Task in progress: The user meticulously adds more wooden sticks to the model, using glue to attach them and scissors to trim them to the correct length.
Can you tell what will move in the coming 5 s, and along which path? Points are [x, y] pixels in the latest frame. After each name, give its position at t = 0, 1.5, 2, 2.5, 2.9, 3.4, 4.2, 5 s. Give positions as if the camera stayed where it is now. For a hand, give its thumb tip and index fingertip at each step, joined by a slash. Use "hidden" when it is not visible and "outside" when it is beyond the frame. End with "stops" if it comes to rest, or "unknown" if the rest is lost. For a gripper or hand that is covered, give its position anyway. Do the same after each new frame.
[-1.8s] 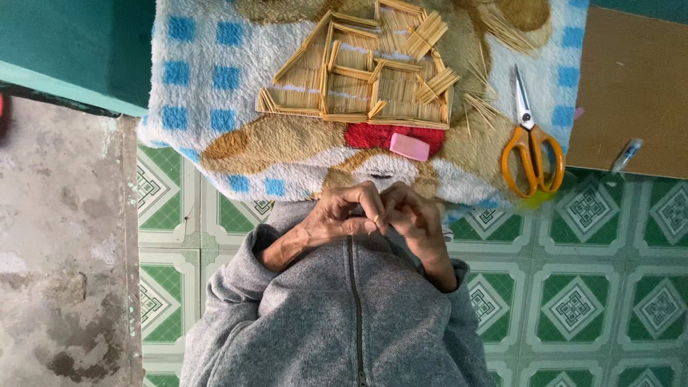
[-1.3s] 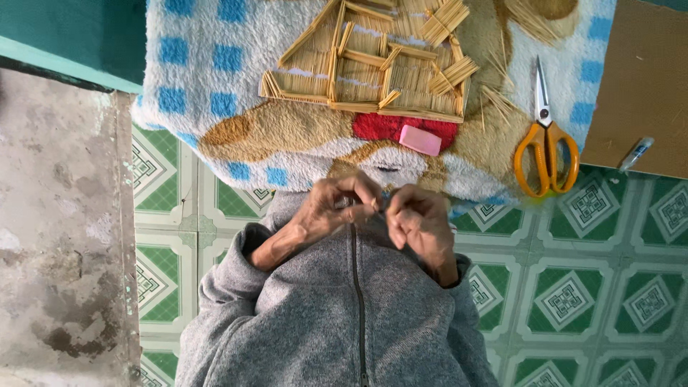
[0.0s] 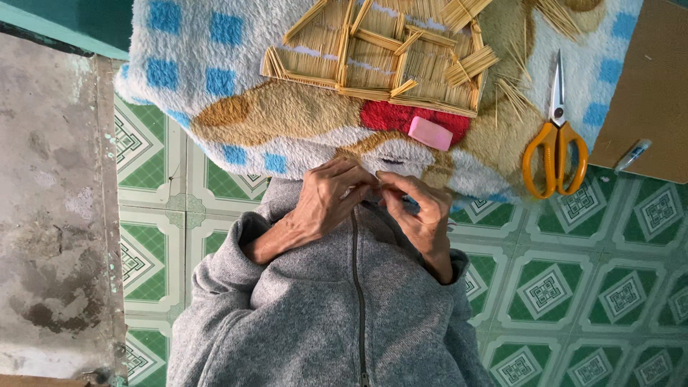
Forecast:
left hand: [371, 183]/[375, 185] [380, 184]/[380, 183] [381, 183]/[383, 172] [379, 181]/[375, 178] [378, 181]/[374, 178] [379, 183]/[376, 179] [384, 186]/[380, 179] [370, 175]/[365, 176]
right hand: [384, 189]/[383, 174] [381, 183]/[384, 178] [387, 182]/[391, 166] [384, 182]/[392, 166] [384, 180]/[388, 171] [381, 179]/[384, 171] [384, 175]/[386, 174] [376, 189]/[383, 190]

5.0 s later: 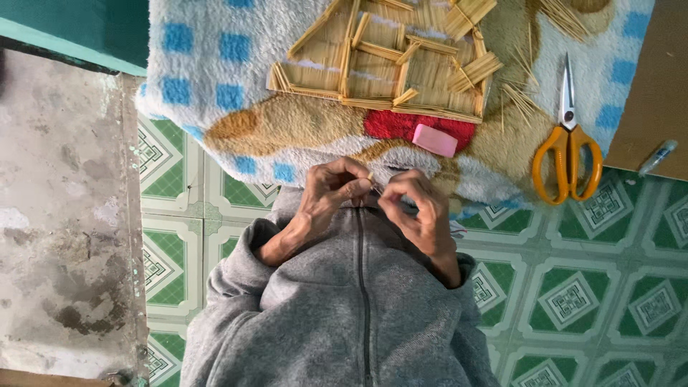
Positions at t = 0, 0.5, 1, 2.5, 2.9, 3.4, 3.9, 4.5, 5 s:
left hand: [372, 183]/[367, 184] [373, 190]/[371, 190] [371, 186]/[372, 191] [366, 193]/[370, 198] [370, 192]/[369, 191] [361, 194]/[363, 197] [369, 186]/[371, 185] [366, 188]/[368, 191] [361, 190]/[370, 191]
right hand: [377, 197]/[384, 198] [375, 211]/[388, 213] [385, 191]/[384, 188] [382, 190]/[385, 195] [373, 203]/[375, 203] [374, 193]/[380, 194] [371, 190]/[375, 189] [382, 189]/[398, 178] [379, 197]/[377, 198]

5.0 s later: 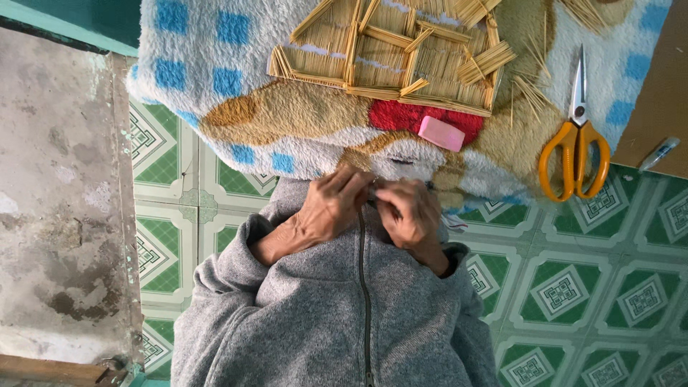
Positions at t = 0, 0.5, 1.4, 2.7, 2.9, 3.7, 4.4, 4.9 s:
left hand: [363, 183]/[372, 184] [372, 179]/[375, 176] [366, 171]/[363, 170] [371, 184]/[368, 178] [369, 184]/[366, 176] [370, 186]/[372, 184] [373, 187]/[373, 185] [373, 188]/[379, 182]
right hand: [381, 189]/[379, 191] [376, 183]/[384, 175] [368, 183]/[374, 173] [380, 181]/[380, 179] [382, 182]/[383, 181] stops

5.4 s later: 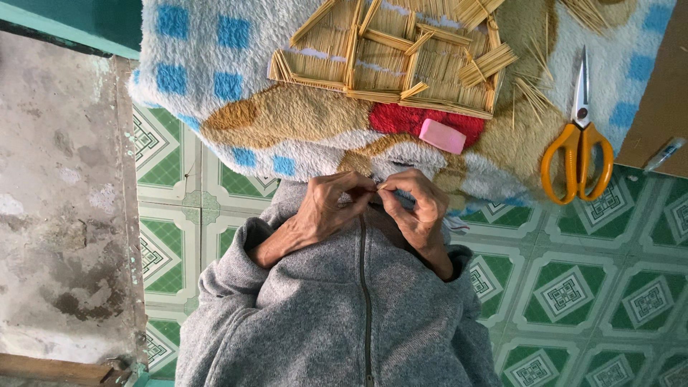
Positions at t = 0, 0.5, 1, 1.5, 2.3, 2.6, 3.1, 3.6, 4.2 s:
small bunch of thin wooden sticks: [380, 187] [380, 184] [379, 189] [382, 188] [390, 204] [388, 204] [386, 183] stops
left hand: [372, 195]/[378, 188] [369, 190]/[374, 188] [365, 195]/[372, 188] [370, 194]/[374, 191] [377, 212]/[378, 205] [374, 210]/[375, 205] [377, 191]/[377, 181] [370, 190]/[368, 184] [374, 190]/[370, 185]
right hand: [379, 186]/[383, 187] [377, 183]/[382, 186] [384, 189]/[386, 189] [527, 116]/[533, 117] [404, 191]/[402, 194] [400, 190]/[398, 193] [388, 185]/[393, 184] [378, 187]/[383, 188] [374, 189]/[378, 187]

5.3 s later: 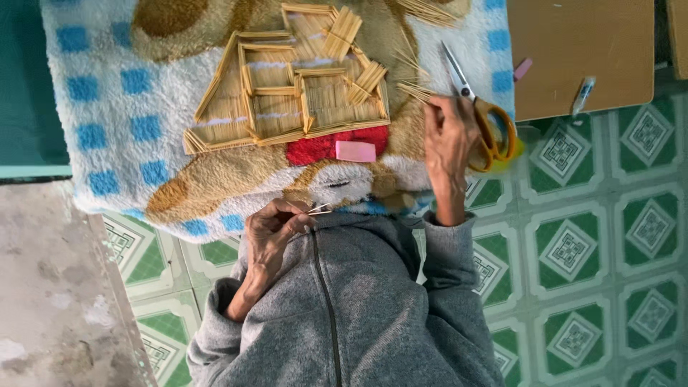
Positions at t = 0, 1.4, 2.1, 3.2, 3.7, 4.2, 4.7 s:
right hand: [430, 104]/[433, 101] [310, 215]/[315, 210] [310, 208]/[313, 207] [301, 216]/[308, 213] [425, 106]/[426, 103] [426, 95]/[427, 98] [393, 155]/[401, 152]

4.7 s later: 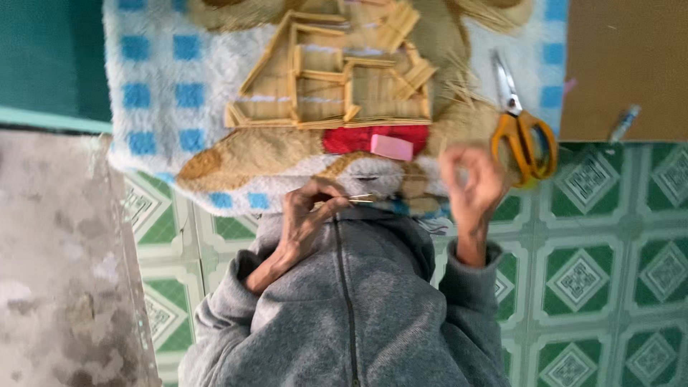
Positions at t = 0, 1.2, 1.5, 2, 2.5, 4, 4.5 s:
right hand: [437, 157]/[446, 155] [341, 208]/[347, 206] [340, 208]/[345, 203] [354, 202]/[358, 198] [348, 203]/[354, 198] [472, 93]/[479, 96] [499, 86]/[498, 88]

